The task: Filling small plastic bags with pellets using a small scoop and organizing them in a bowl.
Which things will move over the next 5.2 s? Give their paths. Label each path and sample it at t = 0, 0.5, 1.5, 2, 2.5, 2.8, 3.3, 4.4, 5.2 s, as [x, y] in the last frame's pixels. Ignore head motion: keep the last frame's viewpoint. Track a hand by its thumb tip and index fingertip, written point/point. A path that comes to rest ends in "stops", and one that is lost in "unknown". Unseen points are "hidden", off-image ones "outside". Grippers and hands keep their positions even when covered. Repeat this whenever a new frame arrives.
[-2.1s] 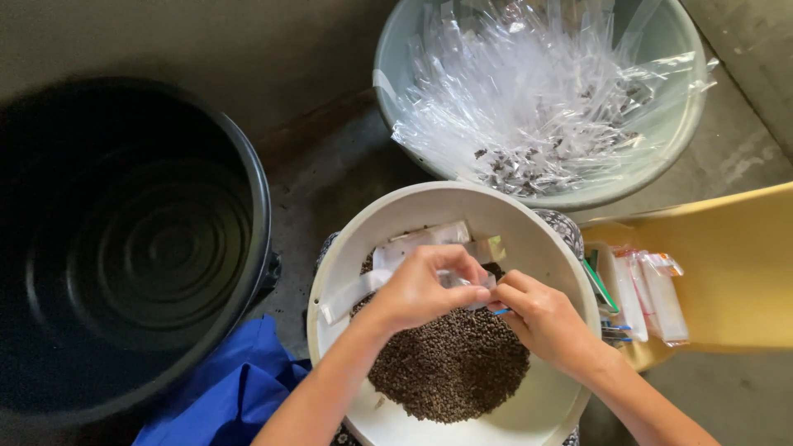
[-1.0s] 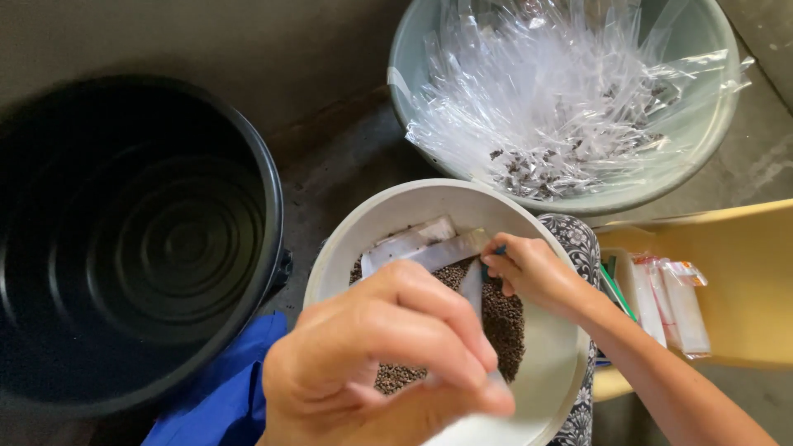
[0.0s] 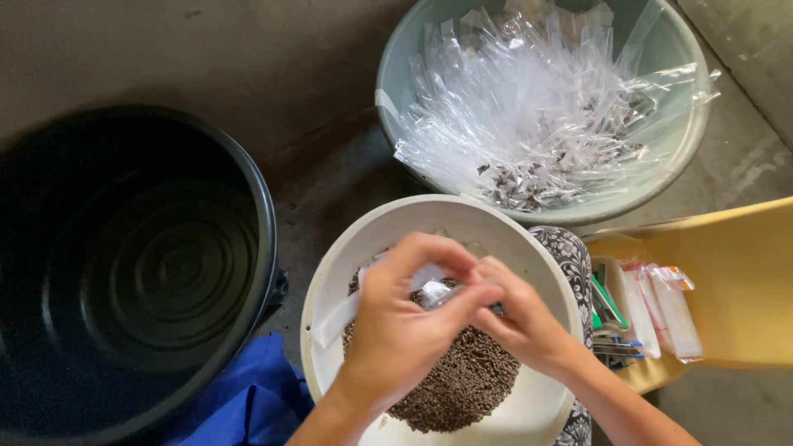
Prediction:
small blue scoop: [496, 308] [477, 356] [488, 292] [580, 197] [477, 280] [465, 264] [506, 281] [472, 357] [505, 279]
small clear plastic bag: [436, 290] [428, 303] [440, 256] hidden hidden hidden hidden hidden hidden
small clear plastic bag: hidden hidden hidden hidden [426, 270] [441, 342] [449, 344] [433, 308] [448, 288]
left hand: [493, 292]/[477, 264] [421, 254]/[422, 239] [428, 238]/[433, 236] [473, 252]/[468, 246] [462, 255]/[463, 256] [428, 416]/[393, 401] [490, 356]/[475, 343] [430, 287]/[434, 259] [460, 317]/[460, 287]
right hand: [466, 309]/[458, 294] [471, 352]/[441, 346] [459, 292]/[456, 297] [557, 179]/[559, 191] [487, 256]/[470, 227] [455, 282]/[454, 284] [506, 255]/[501, 279] [456, 361]/[449, 363] [474, 284]/[468, 278]

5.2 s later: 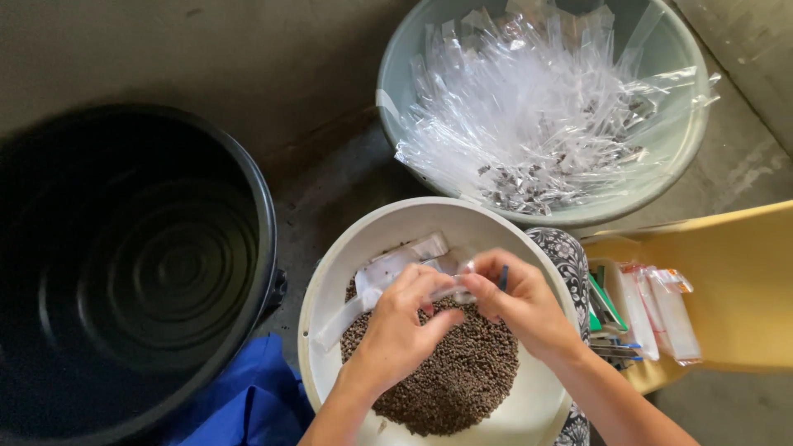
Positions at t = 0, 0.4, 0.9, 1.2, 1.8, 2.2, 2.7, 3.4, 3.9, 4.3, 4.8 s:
small blue scoop: [503, 280] [515, 265] [537, 239] [525, 252] [495, 285] [515, 280] [543, 274] [479, 306] [497, 309] [582, 201] [562, 241]
small clear plastic bag: [446, 287] [379, 163] hidden hidden hidden hidden hidden hidden hidden hidden hidden
small clear plastic bag: hidden hidden [460, 256] [422, 315] [416, 362] [440, 276] [453, 271] [442, 305] [438, 262] hidden hidden
left hand: [457, 317]/[458, 286] [379, 170]/[370, 167] [471, 257]/[465, 256] [467, 317]/[468, 302] [474, 366]/[459, 361] [463, 301]/[427, 275] [420, 267]/[423, 271] [446, 308]/[444, 290] [403, 221]/[403, 220] [490, 253]/[481, 239] [487, 244]/[481, 246]
right hand: [472, 284]/[466, 278] [494, 263]/[494, 276] [547, 201]/[522, 224] [428, 317]/[409, 291] [493, 263]/[491, 291] [435, 358]/[428, 349] [514, 293]/[500, 275] [454, 312]/[450, 306] [473, 307]/[468, 315] [559, 186]/[566, 188] [572, 210]/[544, 233]

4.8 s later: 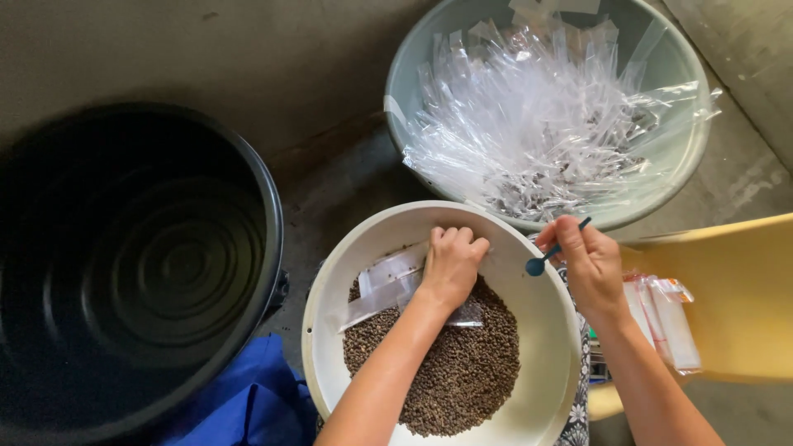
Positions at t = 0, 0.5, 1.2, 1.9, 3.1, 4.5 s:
small blue scoop: [555, 248] hidden hidden [476, 314] [499, 313] [492, 304]
small clear plastic bag: [403, 291] [410, 321] [432, 317] [444, 338] [460, 306] [457, 313]
left hand: [483, 252]/[477, 254] [473, 311]/[479, 296] [455, 338]/[438, 331] [472, 367]/[455, 344] [440, 317]/[453, 291] [443, 283]/[444, 278]
right hand: [564, 218]/[538, 240] [431, 325]/[417, 294] [455, 330]/[441, 307] [473, 306]/[470, 314] [473, 326]/[474, 330] [469, 303]/[463, 310]

